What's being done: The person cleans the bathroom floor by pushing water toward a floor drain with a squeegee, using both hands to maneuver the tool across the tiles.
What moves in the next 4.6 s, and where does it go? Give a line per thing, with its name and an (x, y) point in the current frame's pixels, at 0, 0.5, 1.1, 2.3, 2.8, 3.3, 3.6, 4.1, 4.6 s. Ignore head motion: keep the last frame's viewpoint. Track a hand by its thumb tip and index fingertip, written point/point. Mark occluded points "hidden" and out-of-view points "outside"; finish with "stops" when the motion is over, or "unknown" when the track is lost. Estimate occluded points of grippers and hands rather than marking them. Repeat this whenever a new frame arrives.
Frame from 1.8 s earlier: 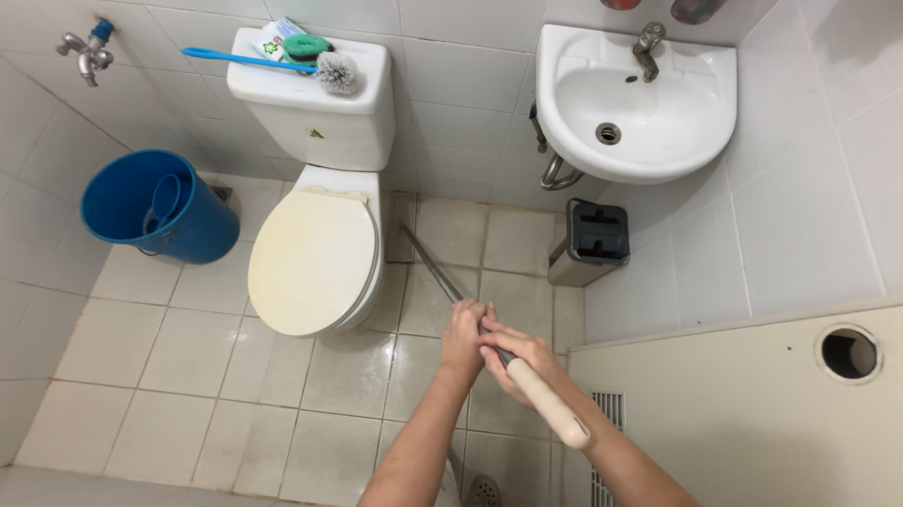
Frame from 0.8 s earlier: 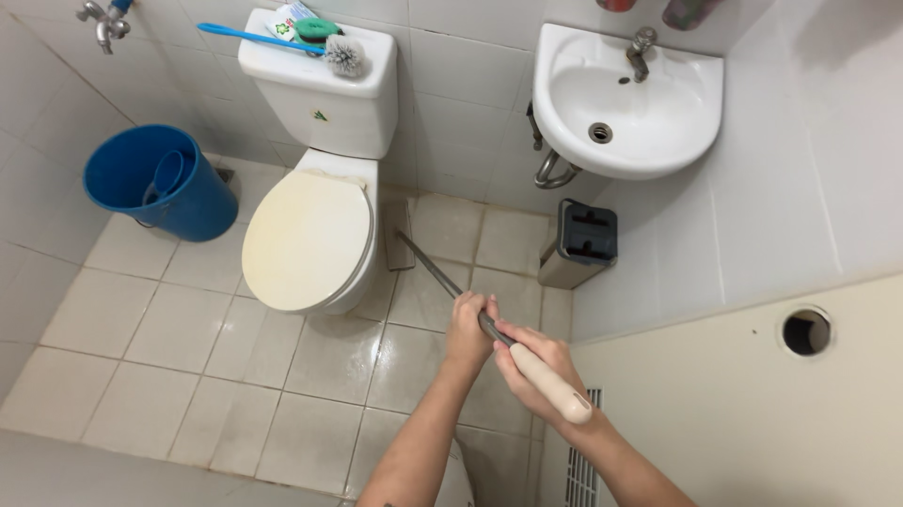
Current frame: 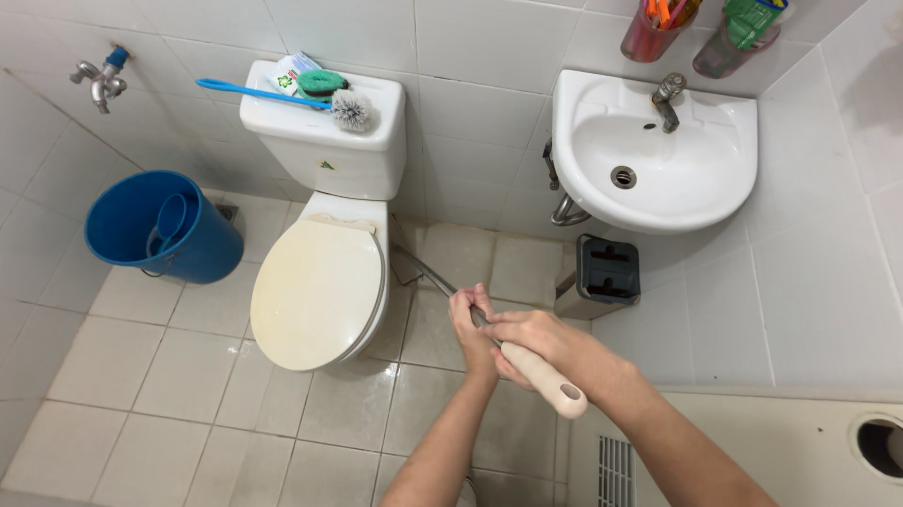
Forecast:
flat mop with metal pole and beige grip: (443, 284) (436, 276) (425, 270) (500, 373) (499, 357) (458, 292) (437, 275) (454, 298) (496, 380)
left hand: (484, 289)/(481, 304) (470, 285)/(474, 294) (461, 286)/(459, 300) (574, 382)/(563, 396) (563, 355)/(556, 377) (511, 293)/(504, 312) (490, 284)/(478, 296) (510, 326)/(494, 325) (557, 394)/(540, 404)
right hand: (500, 360)/(484, 337) (495, 368)/(483, 358) (470, 366)/(457, 355) (567, 434)/(565, 415) (562, 414)/(552, 400) (511, 345)/(498, 336) (484, 333)/(472, 321) (503, 363)/(493, 358) (552, 460)/(543, 446)

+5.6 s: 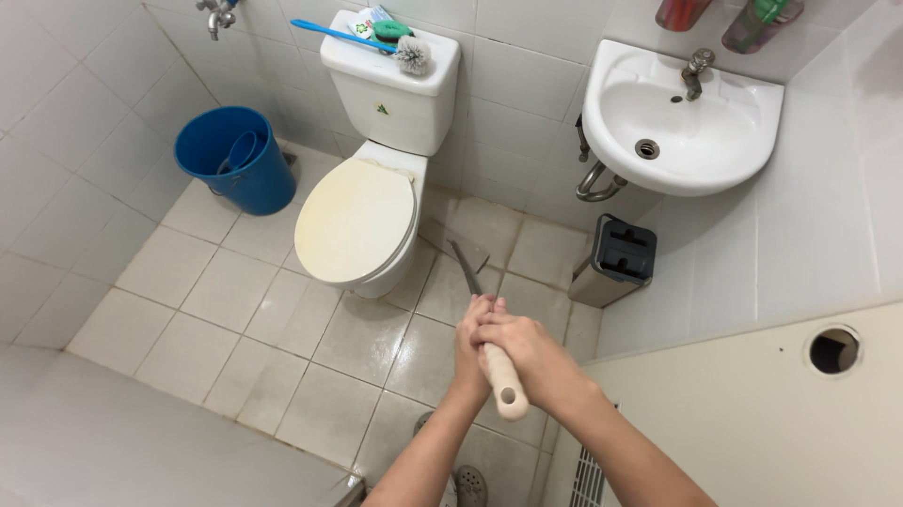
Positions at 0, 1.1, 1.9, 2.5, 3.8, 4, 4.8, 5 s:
flat mop with metal pole and beige grip: (473, 283) (471, 272) (485, 305) (479, 251) (508, 313) (514, 316) (513, 260) (516, 268)
left hand: (504, 299)/(502, 312) (483, 334)/(478, 292) (510, 321)/(501, 338) (485, 299)/(472, 266) (520, 378)/(533, 351) (528, 374)/(537, 341) (497, 327)/(486, 286) (485, 323)/(471, 286)
right hand: (481, 359)/(474, 343) (479, 342)/(477, 333) (462, 385)/(480, 365) (467, 306)/(467, 297) (499, 400)/(502, 390) (504, 384)/(508, 381) (499, 317)/(492, 302) (509, 324)/(502, 309)

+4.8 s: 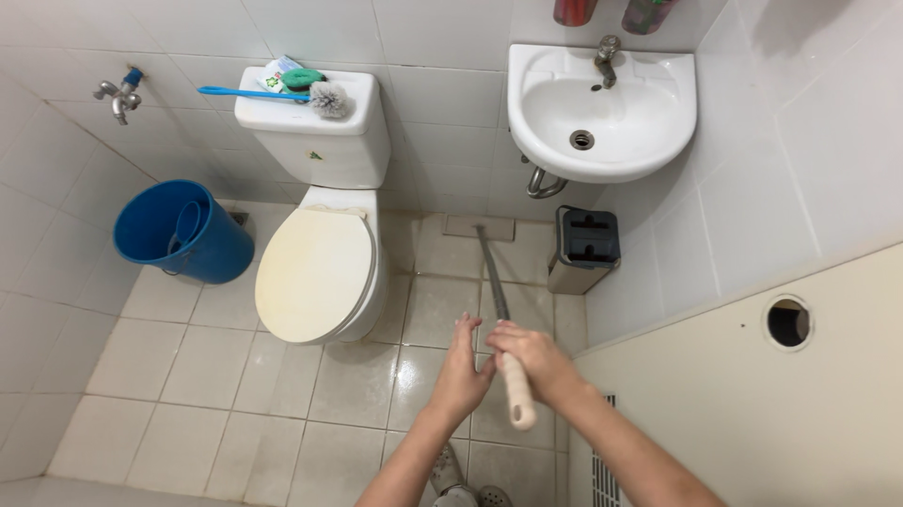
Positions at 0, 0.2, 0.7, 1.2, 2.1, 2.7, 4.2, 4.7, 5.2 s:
flat mop with metal pole and beige grip: (498, 293) (502, 299) (514, 349) (532, 385) (499, 306) (511, 330) (498, 382) (479, 304) (489, 299)
left hand: (496, 358)/(476, 319) (483, 358)/(462, 322) (497, 410)/(483, 369) (551, 434)/(545, 387) (487, 366)/(487, 322) (489, 383)/(483, 343) (531, 394)/(514, 415) (498, 336)/(492, 343) (515, 336)/(502, 340)
right hand: (495, 354)/(486, 340) (507, 357)/(496, 343) (518, 414)/(511, 402) (537, 478)/(536, 467) (489, 374)/(481, 364) (510, 396)/(500, 388) (473, 475)/(495, 482) (448, 384)/(457, 385) (469, 375)/(476, 375)

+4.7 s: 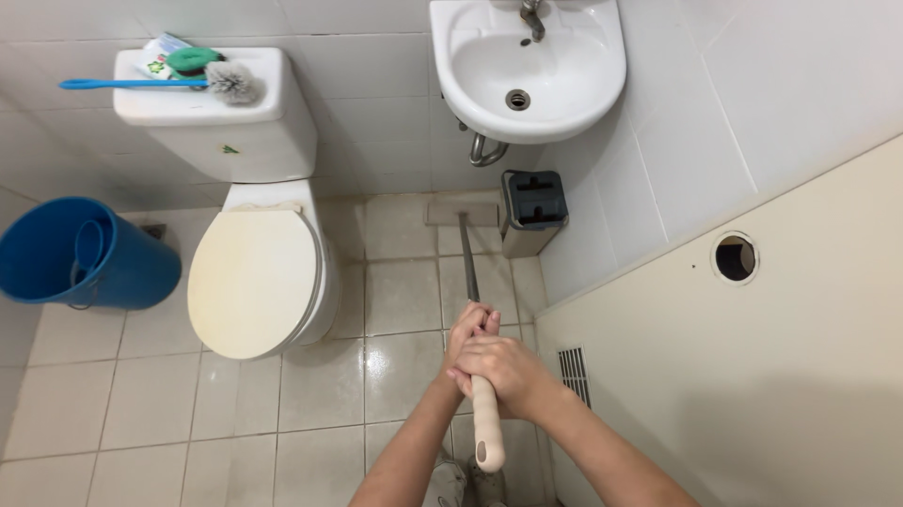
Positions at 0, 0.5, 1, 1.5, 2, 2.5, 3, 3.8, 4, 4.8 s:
flat mop with metal pole and beige grip: (471, 284) (479, 278) (511, 334) (531, 364) (474, 305) (441, 276) (465, 314) (469, 347) (450, 315) (432, 284)
left hand: (496, 315)/(490, 323) (511, 311)/(498, 317) (562, 354)/(552, 358) (593, 369)/(579, 387) (519, 322)/(509, 339) (479, 300)/(470, 306) (497, 330)/(491, 339) (506, 364)/(498, 383) (486, 328)/(481, 348) (474, 301)/(467, 314)
right hand: (456, 376)/(466, 375) (475, 361)/(482, 359) (541, 407)/(557, 417) (584, 420)/(588, 434) (498, 368)/(504, 371) (446, 348)/(453, 347) (468, 379)/(483, 379) (488, 406)/(510, 427) (468, 368)/(489, 389) (451, 330)/(463, 348)

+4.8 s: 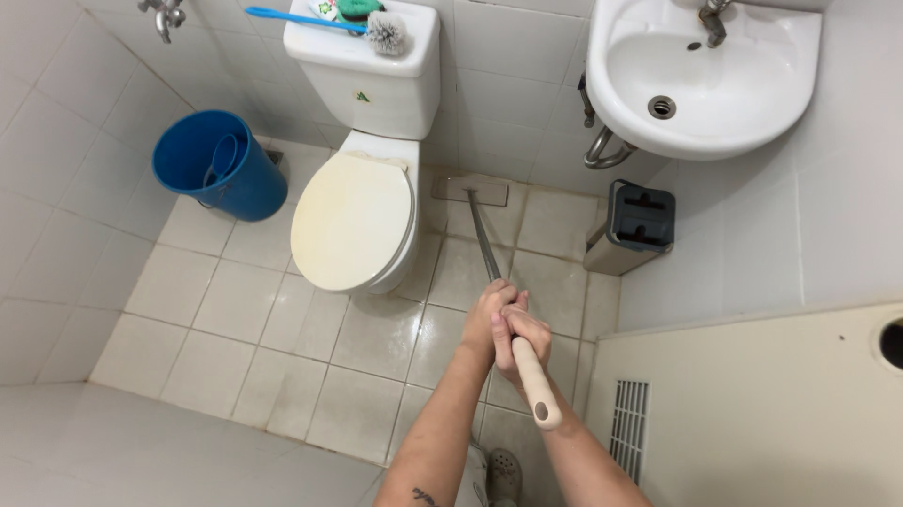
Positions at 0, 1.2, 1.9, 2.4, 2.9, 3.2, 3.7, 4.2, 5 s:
flat mop with metal pole and beige grip: (491, 265) (503, 416) outside (469, 454) (456, 371) (447, 401) outside outside (493, 383)
left hand: (525, 293)/(514, 303) (545, 434)/(531, 452) outside (505, 473)/(493, 486) (490, 398)/(476, 404) (481, 423)/(466, 432) outside outside (519, 418)/(501, 429)
right hand: (498, 312)/(504, 332) (522, 478)/(521, 498) outside outside (439, 446)/(458, 466) (433, 468)/(447, 490) outside outside (478, 441)/(493, 464)

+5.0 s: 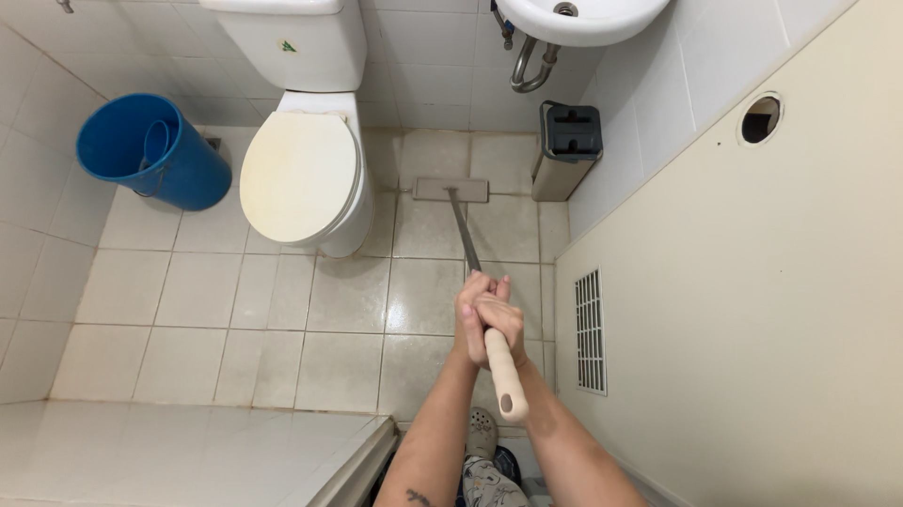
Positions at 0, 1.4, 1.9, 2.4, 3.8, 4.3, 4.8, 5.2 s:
flat mop with metal pole and beige grip: (471, 256) (515, 370) (508, 275) (503, 274) (546, 337) (546, 300) (539, 362) (520, 437)
left hand: (502, 285)/(487, 301) (561, 409)/(554, 406) (506, 325)/(528, 316) (535, 302)/(518, 316) (540, 389)/(565, 378) (569, 334)/(553, 341) (574, 394)/(556, 398) (579, 452)/(559, 455)
right hand: (466, 307)/(484, 327) (529, 432)/(528, 444) (493, 329)/(516, 349) (489, 330)/(507, 347) (532, 388)/(547, 416) (526, 362)/(545, 385) (531, 428)/(546, 449) (524, 497)/outside

